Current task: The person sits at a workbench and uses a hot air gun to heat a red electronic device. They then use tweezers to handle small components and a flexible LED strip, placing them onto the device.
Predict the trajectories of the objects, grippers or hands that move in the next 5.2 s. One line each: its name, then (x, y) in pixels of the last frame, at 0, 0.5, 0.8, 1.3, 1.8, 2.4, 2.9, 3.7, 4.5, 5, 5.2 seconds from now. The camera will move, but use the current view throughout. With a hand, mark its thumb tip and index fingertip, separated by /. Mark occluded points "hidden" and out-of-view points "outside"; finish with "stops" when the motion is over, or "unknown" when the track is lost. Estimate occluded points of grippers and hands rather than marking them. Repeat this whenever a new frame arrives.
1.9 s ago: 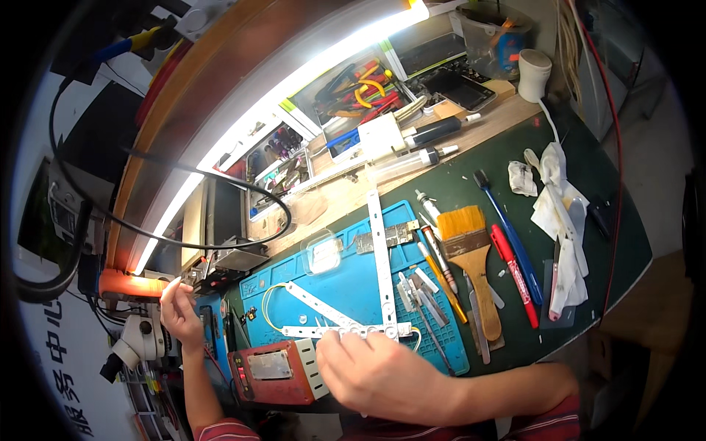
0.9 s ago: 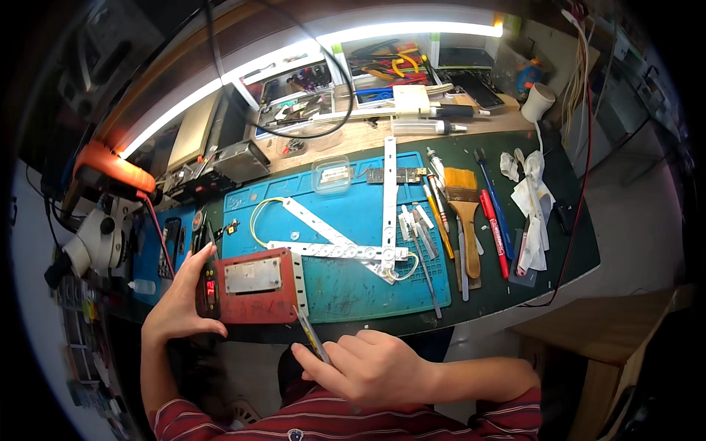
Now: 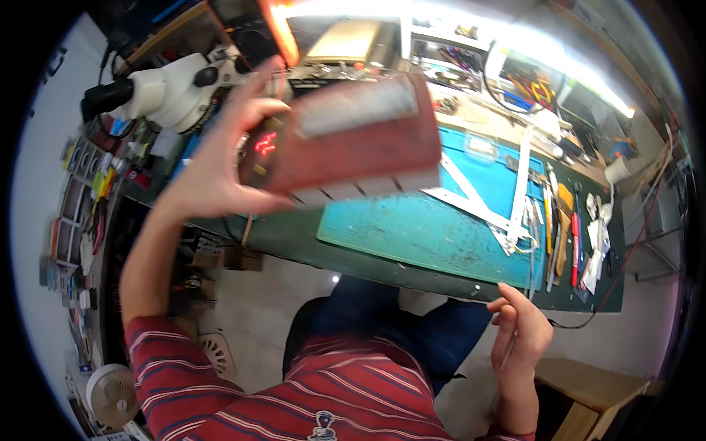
red heating plate with digital display: (342, 141) (397, 216) (385, 215) stops
metal tweezers: (511, 344) (524, 316) (528, 287) (515, 174) (503, 181) (497, 185) (502, 186) (495, 182) (507, 180) (485, 186) (479, 188)
left hand: (284, 208)/(287, 90) (351, 245)/(379, 148) (360, 252)/(373, 148) (324, 150)/(330, 145) (301, 157)/(314, 156) (218, 166)/(245, 146) (215, 172)/(238, 155) (269, 178)/(288, 162) (290, 158)/(308, 152) (283, 153)/(298, 155) (280, 152)/(293, 154)
right hand: (508, 302)/(504, 286) (519, 292)/(515, 280) (522, 258)/(520, 238) (522, 154)/(499, 154) (507, 171)/(491, 172) (491, 179)/(490, 175) (500, 175)/(497, 178) (493, 169)/(492, 170) (504, 168)/(498, 164) (477, 168)/(479, 171) (468, 172)/(472, 172)

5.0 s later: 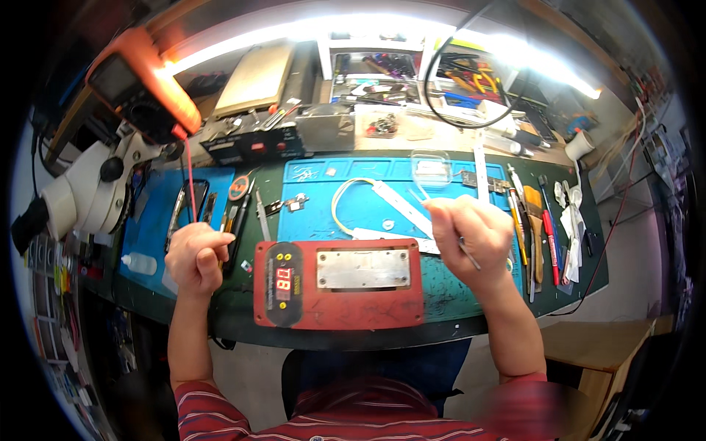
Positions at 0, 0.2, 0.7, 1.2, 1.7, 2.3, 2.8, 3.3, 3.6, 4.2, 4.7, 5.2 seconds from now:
metal tweezers: (446, 226) (440, 232) (405, 239) (550, 312) (550, 309) (550, 305) (542, 302) (541, 297) (544, 300) (557, 285) (560, 270) (455, 191)
small white scrap: hidden hidden hidden hidden (306, 134) (288, 82) (285, 114) (286, 115) hidden hidden hidden hidden
left hand: (210, 249)/(229, 239) (208, 246)/(225, 236) (276, 129)/(286, 109) (299, 99)/(310, 88) (294, 134)/(298, 121) (278, 90)/(270, 86) (276, 124)/(270, 121) (284, 113)/(278, 112) (482, 374)/(508, 359) outside outside (261, 148)/(272, 137)
right hand: (433, 207)/(436, 210) (424, 216)/(428, 216) (404, 264)/(415, 256) (563, 326)/(546, 314) (556, 337)/(554, 331) (565, 322)/(549, 314) (551, 297)/(541, 296) (553, 289)/(539, 285) (555, 285)/(542, 281) (564, 273)/(555, 263) (573, 263)/(558, 238) (423, 170)/(427, 148)

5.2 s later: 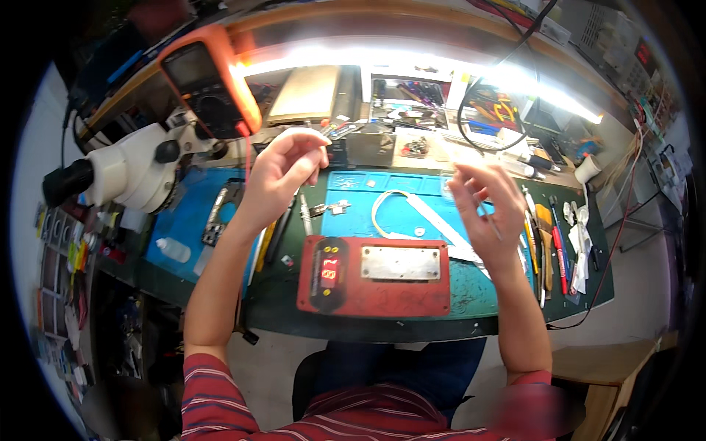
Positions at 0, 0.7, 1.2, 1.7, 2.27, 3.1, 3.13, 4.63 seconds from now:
metal tweezers: (477, 201) (447, 245) (451, 251) (452, 244) (445, 303) (429, 310) (429, 310) (448, 292)
left hand: (317, 155)/(326, 146) (298, 176)/(307, 155) (304, 180)/(312, 156) stops
right hand: (451, 183)/(455, 164) (435, 261)/(433, 250) (435, 264)/(434, 254) (434, 253)/(433, 242) (435, 298)/(430, 285) (429, 300)/(422, 292) (429, 299)/(422, 291) (431, 292)/(434, 280)

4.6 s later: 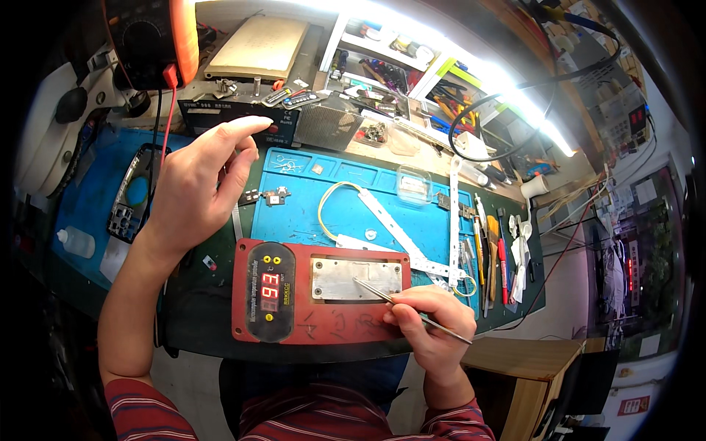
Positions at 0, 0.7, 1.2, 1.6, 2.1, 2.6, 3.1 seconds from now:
metal tweezers: (411, 311) (408, 306) (408, 308) (408, 309) (410, 307) (408, 308) (479, 336)
left hand: (248, 153)/(265, 120) (245, 147)/(260, 114) (246, 149)/(262, 114) (240, 147)/(259, 112) stops
right hand: (390, 309)/(395, 297) (395, 299)/(396, 289) (391, 300)/(394, 293) (392, 299)/(392, 293) (387, 300)/(394, 290) (391, 299)/(392, 291) (478, 332)/(469, 327)

